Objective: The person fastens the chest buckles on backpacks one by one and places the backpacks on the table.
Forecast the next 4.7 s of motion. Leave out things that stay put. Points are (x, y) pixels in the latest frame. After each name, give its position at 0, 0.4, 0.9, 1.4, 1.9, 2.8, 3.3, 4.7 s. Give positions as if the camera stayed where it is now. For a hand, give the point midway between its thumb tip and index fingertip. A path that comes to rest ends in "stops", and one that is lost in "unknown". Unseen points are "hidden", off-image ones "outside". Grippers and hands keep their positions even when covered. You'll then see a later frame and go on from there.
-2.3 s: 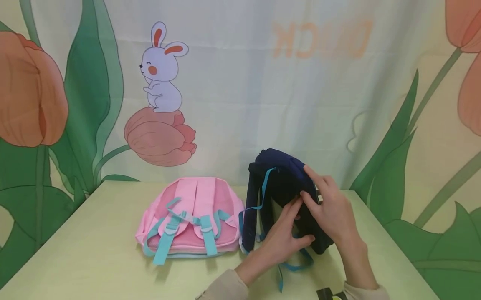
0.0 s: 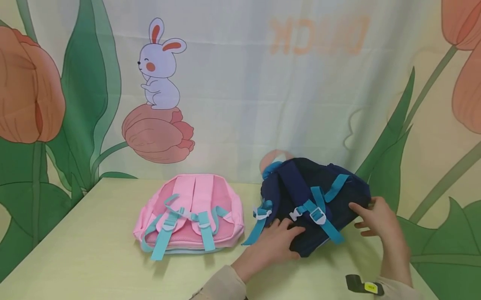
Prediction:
navy backpack with teal straps: (312, 204) (302, 212) (300, 213) (298, 214) stops
left hand: (298, 236) (288, 240) (281, 239) (285, 243) (296, 246) (271, 198) (268, 200) (275, 208)
right hand: (352, 196) (341, 223) (328, 226) (324, 215) (306, 206) (294, 211) (292, 214) (289, 216)

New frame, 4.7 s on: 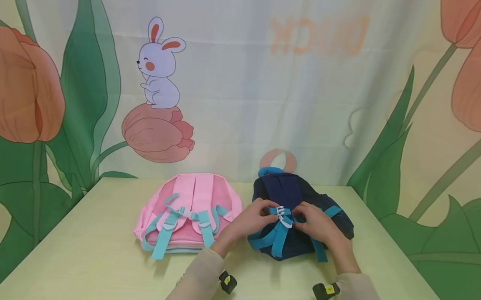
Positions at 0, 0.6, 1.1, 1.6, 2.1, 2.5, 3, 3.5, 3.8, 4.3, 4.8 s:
left hand: (275, 207) (275, 205) (274, 204) (271, 200) (276, 204) (277, 205) (284, 215) (281, 211) stops
right hand: (289, 215) (289, 214) (289, 213) (296, 210) (298, 205) (294, 204) (293, 206) stops

